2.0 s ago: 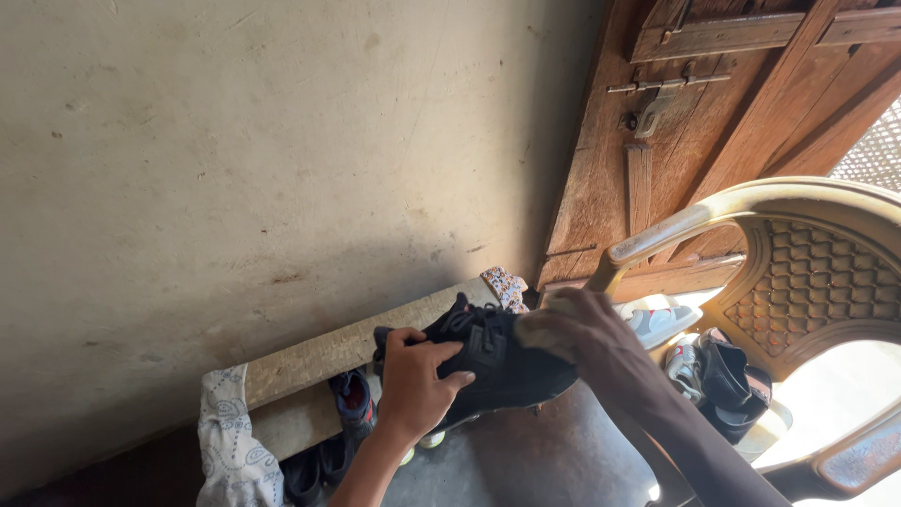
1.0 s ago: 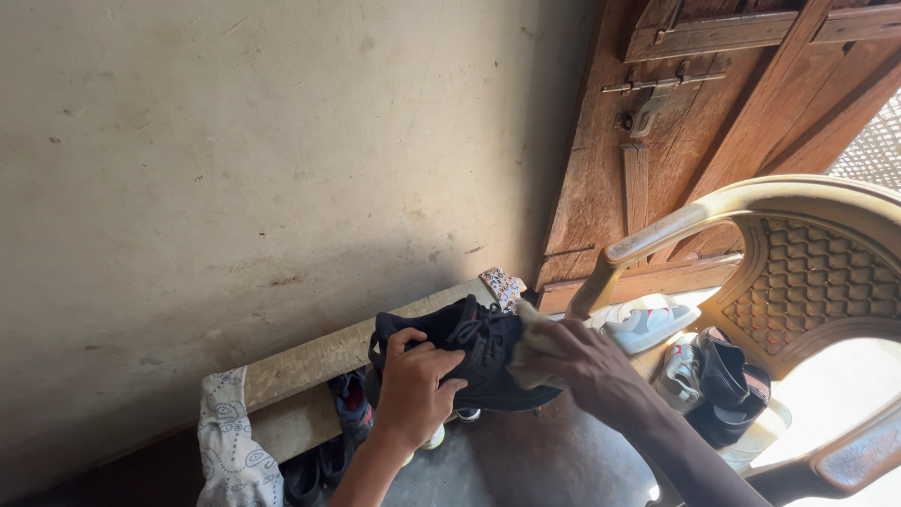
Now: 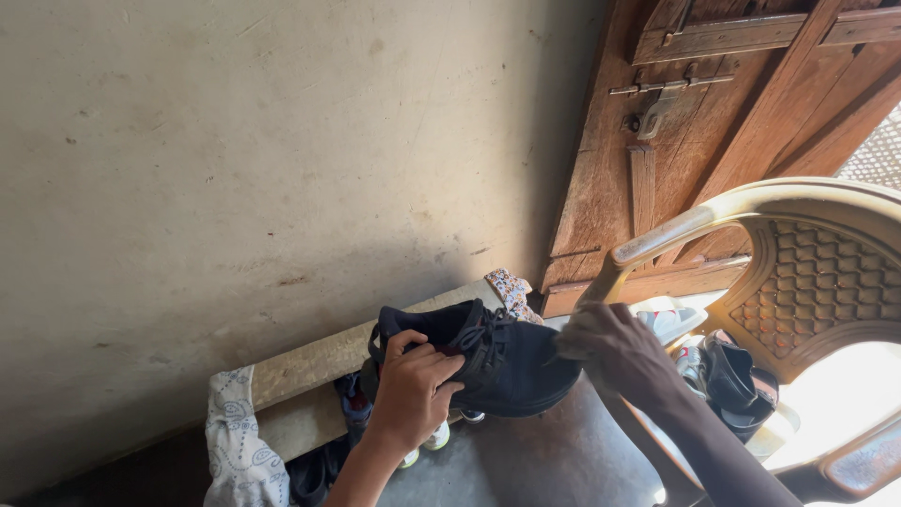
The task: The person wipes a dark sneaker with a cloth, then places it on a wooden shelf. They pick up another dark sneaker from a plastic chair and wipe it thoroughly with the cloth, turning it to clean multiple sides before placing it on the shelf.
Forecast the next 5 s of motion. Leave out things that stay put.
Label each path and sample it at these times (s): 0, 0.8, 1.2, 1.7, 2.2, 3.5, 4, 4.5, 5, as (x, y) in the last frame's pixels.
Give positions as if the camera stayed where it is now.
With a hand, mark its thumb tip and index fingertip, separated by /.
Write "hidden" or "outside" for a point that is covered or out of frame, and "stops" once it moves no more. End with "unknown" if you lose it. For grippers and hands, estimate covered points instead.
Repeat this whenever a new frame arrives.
black sneaker with red heel: (476, 363) (496, 362) (494, 354) (500, 354) (510, 396) (476, 338) (469, 325) (466, 319) (470, 326)
beige wiping cloth: (574, 339) (565, 309) (605, 359) (610, 359) (615, 379) (508, 282) (491, 309) (481, 338) (520, 330)
left hand: (460, 385)/(462, 363) (475, 384)/(482, 367) (464, 374)/(473, 361) (451, 361)/(439, 329) (481, 358)/(480, 379) (451, 306)/(471, 312) (427, 290)/(476, 302) (401, 295)/(441, 311) (402, 298)/(436, 311)
right hand: (578, 358)/(551, 344) (559, 338)/(548, 321) (588, 345)/(592, 338) (588, 350)/(597, 335) (588, 378)/(599, 358) (525, 320)/(521, 282) (502, 342)/(486, 315) (505, 359)/(491, 356) (531, 348)/(510, 357)

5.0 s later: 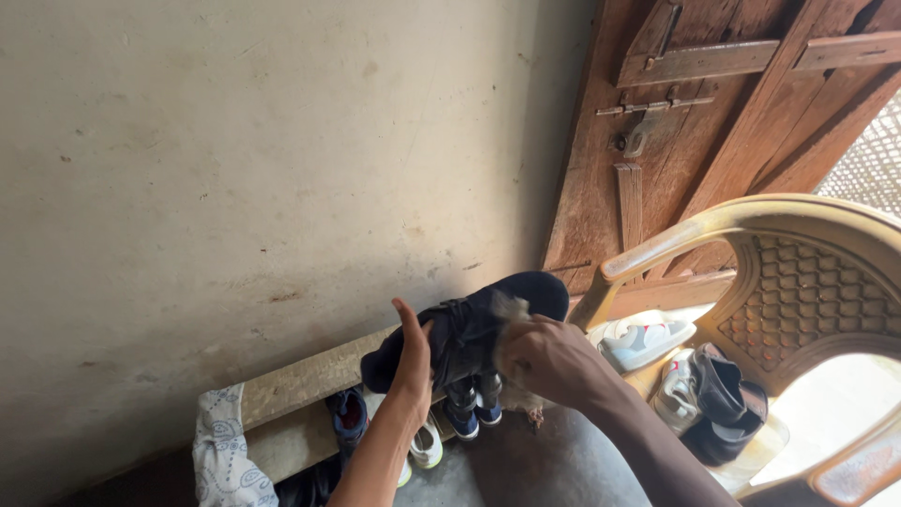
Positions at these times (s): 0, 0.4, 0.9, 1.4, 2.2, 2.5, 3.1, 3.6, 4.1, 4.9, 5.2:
black sneaker with red heel: (465, 335) (459, 338) (459, 333) (455, 336) (450, 351) (450, 361) (447, 359) (453, 346) (457, 348) (465, 346) (465, 348)
beige wiping cloth: (512, 338) (489, 346) (527, 356) (539, 351) (533, 311) (526, 260) (494, 255) (489, 294) (481, 329) (493, 292) (512, 335)
left hand: (399, 306)/(431, 321) (400, 306)/(427, 322) (395, 305)/(416, 318) (394, 305)/(435, 319) (422, 317)/(433, 327) (433, 329)/(439, 343) (444, 341)/(445, 365) (458, 349)/(461, 345) (468, 360)/(451, 374) (480, 360)/(477, 353) (482, 365)/(476, 358)
right hand: (523, 356)/(503, 365) (509, 353)/(515, 361) (530, 358)/(522, 361) (544, 357)/(529, 352) (568, 298)/(542, 260) (533, 285)/(550, 232) (520, 290)/(522, 255) (511, 320)/(504, 295) (510, 329)/(501, 318) (512, 305)/(518, 281) (531, 324)/(529, 310)

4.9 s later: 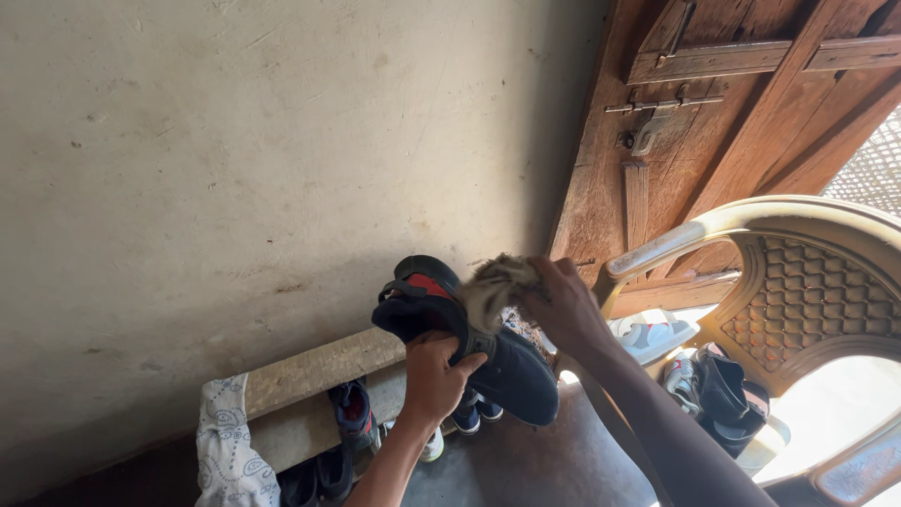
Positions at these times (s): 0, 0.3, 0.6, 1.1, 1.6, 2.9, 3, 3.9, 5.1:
black sneaker with red heel: (470, 344) (469, 346) (470, 343) (467, 347) (468, 358) (474, 393) (475, 392) (492, 370) (469, 354)
beige wiping cloth: (498, 289) (516, 332) (492, 318) (496, 316) (522, 344) (507, 356) (506, 355) (502, 247) (505, 301)
left hand: (485, 357)/(482, 351) (487, 362)/(481, 355) (487, 359)/(479, 353) (484, 363)/(480, 357) (484, 375)/(472, 374) (456, 339)/(449, 352) (459, 337)/(434, 356) (488, 357)/(469, 315) (466, 345)/(453, 301)
right hand: (517, 303)/(523, 279) (536, 322)/(534, 308) (504, 323)/(503, 316) (517, 337)/(507, 316) (535, 349)/(529, 327) (528, 406)/(523, 342) (526, 407)/(523, 343) (511, 298)/(494, 270) (546, 317)/(518, 317)

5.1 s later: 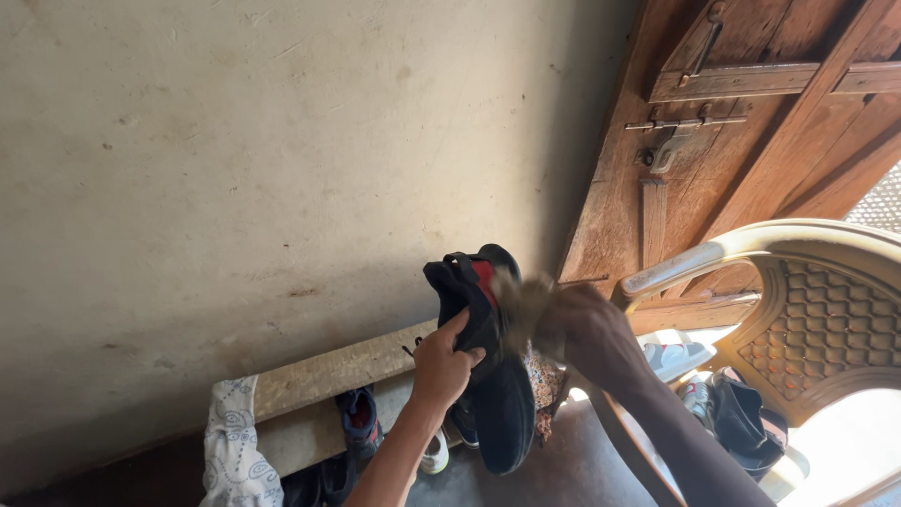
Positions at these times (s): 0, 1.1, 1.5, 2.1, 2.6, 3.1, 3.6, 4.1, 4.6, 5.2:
black sneaker with red heel: (486, 359) (488, 352) (483, 349) (495, 346) (518, 355) (505, 368) (493, 375) (493, 389) (511, 386) (500, 372)
beige wiping cloth: (524, 308) (518, 268) (518, 291) (558, 290) (589, 326) (575, 347) (498, 313) (503, 337) (533, 325) (528, 306)
left hand: (483, 350)/(471, 306) (483, 346)/(470, 300) (475, 350)/(465, 305) (495, 353)/(484, 309) (507, 374)/(506, 326) (474, 298)/(497, 315) (474, 310)/(501, 314) (464, 330)/(490, 337) (470, 309)/(484, 318) (454, 295)/(494, 323)
right hand: (564, 326)/(536, 324) (547, 307)/(528, 275) (554, 314)/(526, 290) (572, 295)/(570, 270) (563, 288)/(577, 291) (550, 316)/(566, 299) (508, 345)/(491, 318) (532, 358)/(511, 348) (538, 323)/(521, 314) (542, 331)/(526, 282)

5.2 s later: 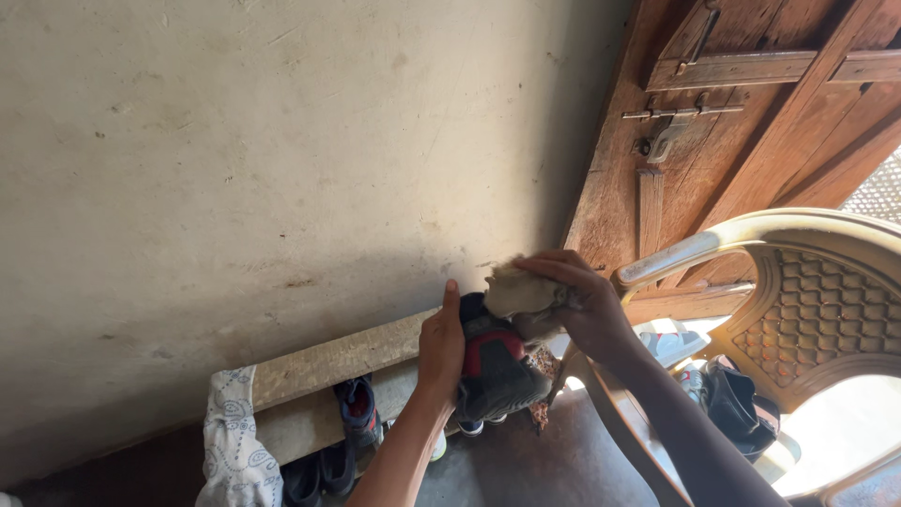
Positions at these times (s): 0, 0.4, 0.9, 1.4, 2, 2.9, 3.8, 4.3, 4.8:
black sneaker with red heel: (496, 363) (484, 351) (481, 353) (464, 353) (465, 354) (483, 356) (512, 348) (522, 341) (513, 354)
beige wiping cloth: (524, 297) (536, 306) (503, 305) (497, 342) (526, 314) (553, 324) (587, 315) (606, 316) (588, 325)
left hand: (449, 286)/(489, 314) (433, 272)/(462, 313) (424, 276)/(459, 310) (414, 278)/(449, 304) (399, 290)/(436, 311) (422, 304)/(444, 330) (467, 329)/(482, 353) (515, 293)/(492, 308) (511, 330)/(499, 313)
right hand: (538, 322)/(522, 273) (553, 325)/(533, 294) (524, 335)/(502, 308) (551, 352)/(512, 351) (553, 325)/(530, 318) (549, 317)/(538, 302) (577, 314)/(586, 323) (589, 320)/(613, 333) (574, 332)/(594, 335)

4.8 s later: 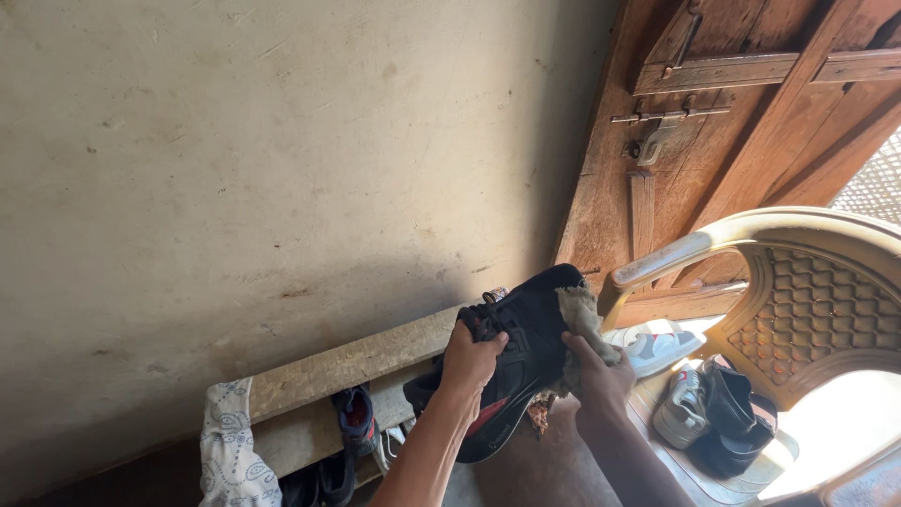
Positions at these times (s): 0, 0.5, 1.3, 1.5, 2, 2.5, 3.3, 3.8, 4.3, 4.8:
black sneaker with red heel: (510, 361) (502, 353) (490, 363) (482, 355) (476, 357) (470, 363) stops
beige wiping cloth: (583, 330) (558, 301) (547, 289) (526, 328) (530, 323) (545, 328) (498, 323) (531, 321) (535, 320) (562, 314)
left hand: (506, 336)/(495, 320) (503, 334)/(490, 319) (495, 337)/(473, 326) (486, 336)/(465, 318) (478, 341)/(460, 318) (481, 351)/(462, 324) (480, 342)/(463, 318) (483, 350)/(466, 327) stops
right hand: (569, 337)/(589, 340) (548, 324)/(556, 303) (532, 348)/(530, 314) (569, 376)/(530, 371) (562, 355)/(532, 344) (577, 350)/(527, 336) (529, 373)/(494, 347) (546, 357)/(514, 345) (567, 370)/(529, 352) (570, 342)/(553, 325)

